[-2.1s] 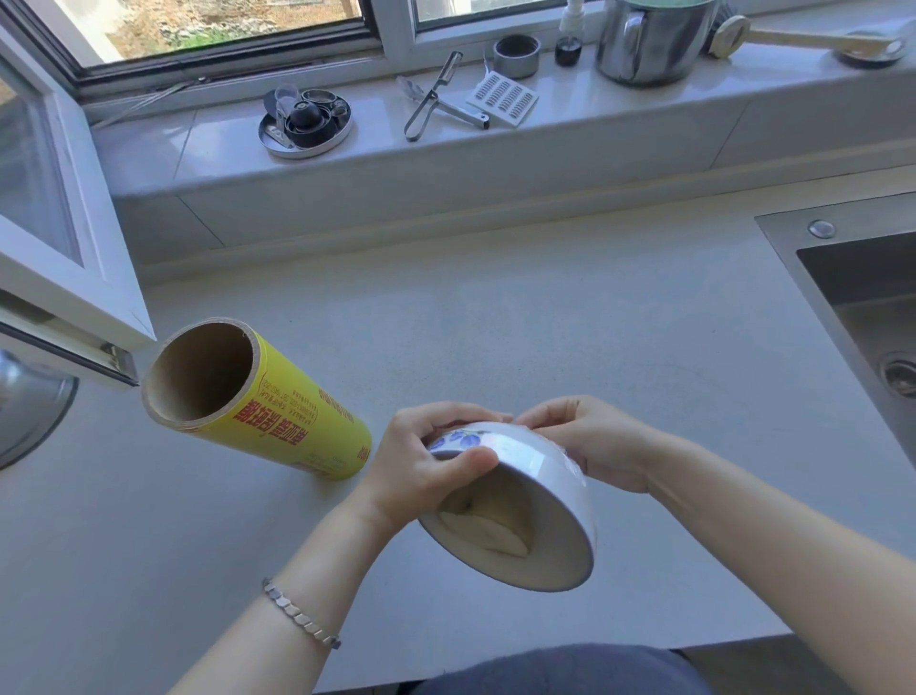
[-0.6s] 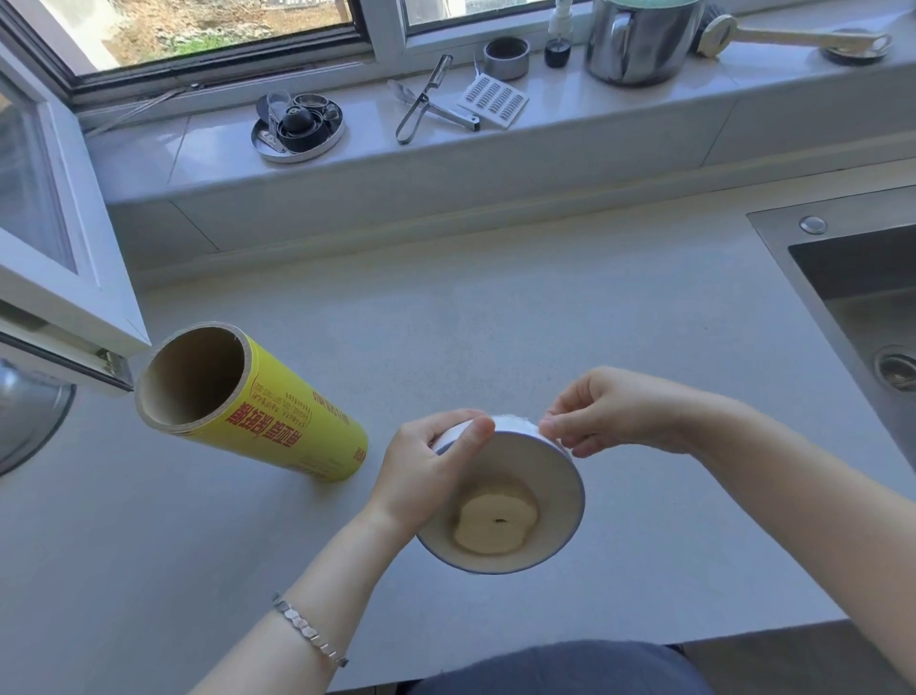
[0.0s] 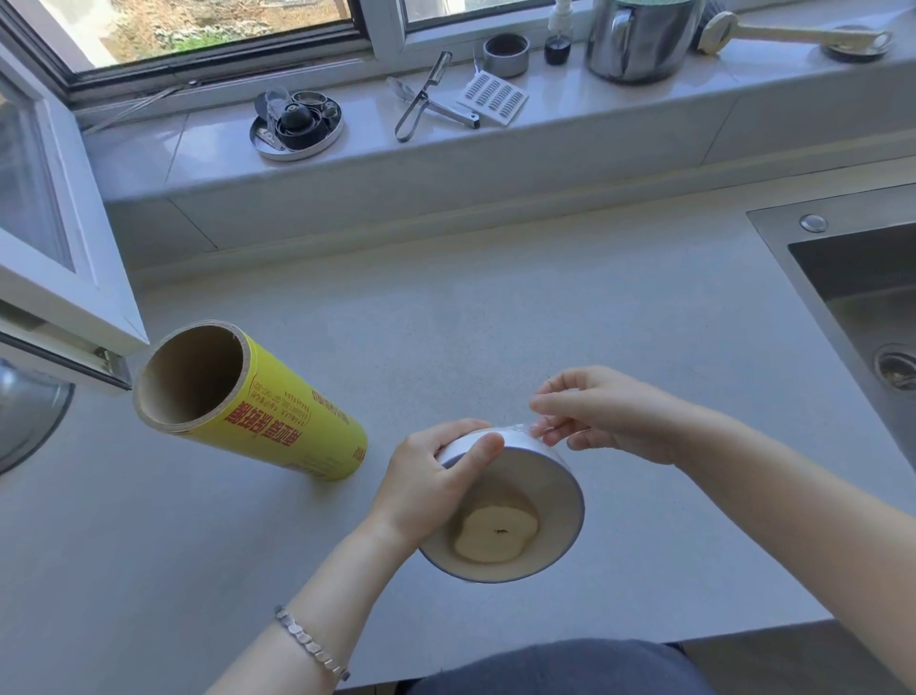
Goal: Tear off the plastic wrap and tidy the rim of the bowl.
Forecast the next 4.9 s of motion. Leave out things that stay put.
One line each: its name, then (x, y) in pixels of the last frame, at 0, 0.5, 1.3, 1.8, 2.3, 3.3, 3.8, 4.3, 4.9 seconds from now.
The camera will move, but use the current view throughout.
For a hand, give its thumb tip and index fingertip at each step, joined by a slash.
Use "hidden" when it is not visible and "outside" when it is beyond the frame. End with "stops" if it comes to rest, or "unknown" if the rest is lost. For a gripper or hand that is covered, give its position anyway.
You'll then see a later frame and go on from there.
white bowl with half an apple: (501, 504) (507, 499) (495, 486) (496, 475) (484, 455) (476, 480) (477, 483) (479, 461) (485, 464)
clear plastic wrap sheet: (505, 492) (510, 487) (498, 479) (498, 471) (492, 451) (492, 469) (489, 476) (484, 452) (486, 457)
left hand: (502, 436)/(514, 437) (494, 444)/(503, 436) (451, 401)/(468, 423) (456, 390)/(485, 423) (455, 366)/(444, 392) (454, 417)/(476, 415) (452, 416)/(474, 421) (440, 402)/(455, 392) (449, 396)/(461, 393)
right hand: (521, 406)/(530, 412) (519, 427)/(516, 425) (545, 401)/(478, 411) (527, 416)/(505, 422) (534, 390)/(532, 408) (539, 374)/(557, 374) (530, 441)/(546, 462) (514, 383)/(526, 406) (513, 386)/(464, 373)

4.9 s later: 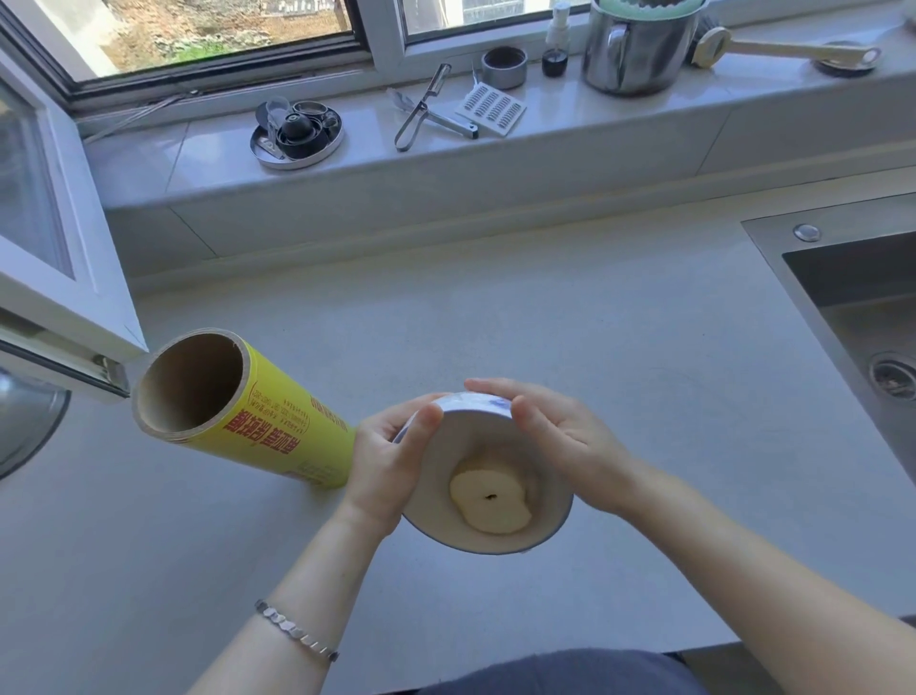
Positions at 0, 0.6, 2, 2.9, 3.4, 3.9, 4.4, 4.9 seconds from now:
white bowl with half an apple: (484, 473) (484, 460) (491, 518) (502, 510) (497, 493) (506, 494) (510, 496) (497, 500)
clear plastic wrap sheet: (485, 466) (487, 454) (498, 505) (507, 500) (502, 486) (506, 487) (510, 490) (501, 489)
left hand: (448, 405)/(460, 401) (429, 387)/(460, 404) (498, 455)/(508, 450) (473, 442)/(501, 442) (468, 420)/(488, 420) (483, 419)/(508, 392) (517, 420)/(527, 427) (494, 435)/(501, 431)
right hand: (512, 395)/(463, 382) (514, 434)/(504, 411) (525, 460)/(533, 467) (499, 429)/(509, 442) (520, 422)/(495, 420) (520, 438)/(513, 387) (495, 436)/(515, 363) (519, 425)/(527, 439)

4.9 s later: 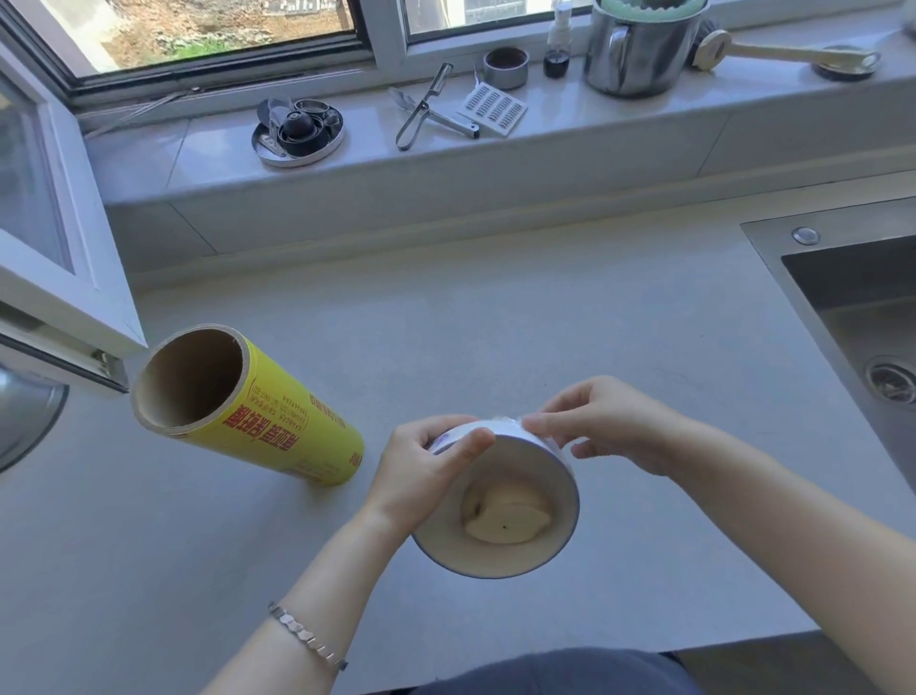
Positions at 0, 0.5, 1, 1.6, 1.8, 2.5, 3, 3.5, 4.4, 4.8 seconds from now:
white bowl with half an apple: (495, 497) (491, 516) (504, 510) (508, 516) (504, 512) (490, 483) (494, 484) (492, 496) stops
clear plastic wrap sheet: (499, 487) (498, 502) (506, 500) (511, 507) (507, 504) (493, 476) (498, 474) (498, 483) (494, 486) (493, 492)
left hand: (493, 433)/(500, 429) (497, 453)/(503, 448) (490, 461)/(498, 444) (485, 445)/(509, 441) (473, 439)/(497, 438) (448, 394)/(465, 383) (470, 400)/(491, 418) (485, 438)/(488, 425) (467, 435)/(481, 419) (470, 432)/(492, 422)
right hand: (518, 424)/(525, 437) (518, 435)/(527, 458) (502, 425)/(521, 449) (507, 433)/(481, 426) (524, 437)/(484, 431) (526, 420)/(506, 456) (513, 390)/(508, 405) (510, 394)/(517, 424) (564, 409)/(520, 421) (501, 416)/(459, 436)

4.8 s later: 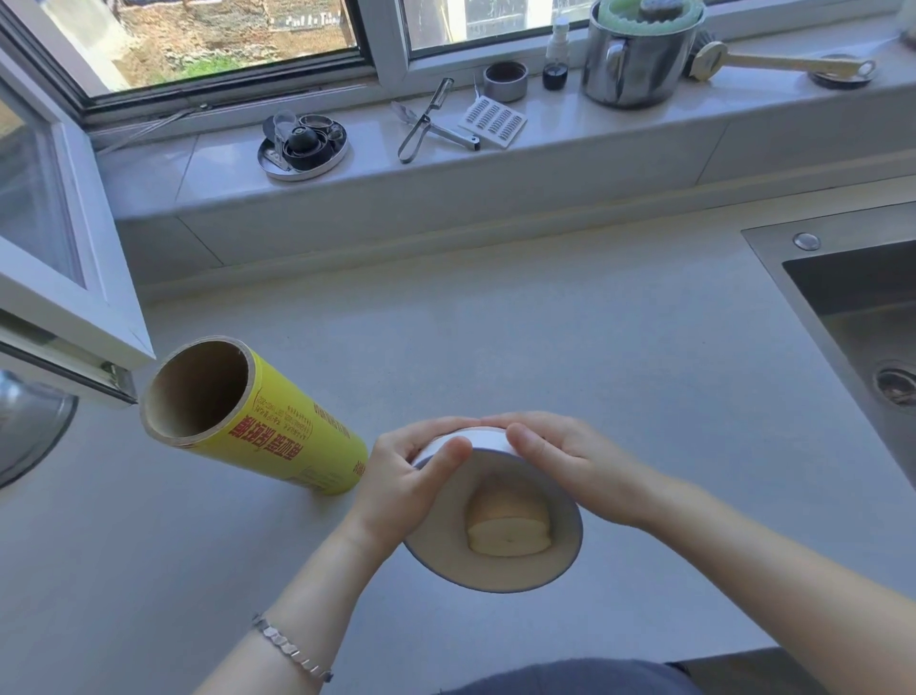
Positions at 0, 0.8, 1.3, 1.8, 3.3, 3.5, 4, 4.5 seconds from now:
white bowl with half an apple: (494, 507) (478, 474) (469, 499) (469, 498) (478, 477) (484, 484) (495, 501) (490, 453)
clear plastic wrap sheet: (495, 500) (481, 469) (475, 491) (476, 489) (479, 471) (486, 479) (495, 494) (490, 451)
left hand: (472, 441)/(494, 431) (429, 401)/(455, 398) (444, 429)/(455, 425) (443, 425)/(463, 427) (421, 413)/(450, 422) (432, 407)/(449, 387) (463, 427)/(488, 426) (423, 377)/(452, 407)
right hand: (502, 425)/(461, 445) (548, 400)/(511, 422) (522, 450)/(532, 474) (524, 438)/(534, 456) (511, 471)/(485, 425) (512, 474)/(493, 430) (518, 439)/(472, 403) (554, 396)/(507, 421)

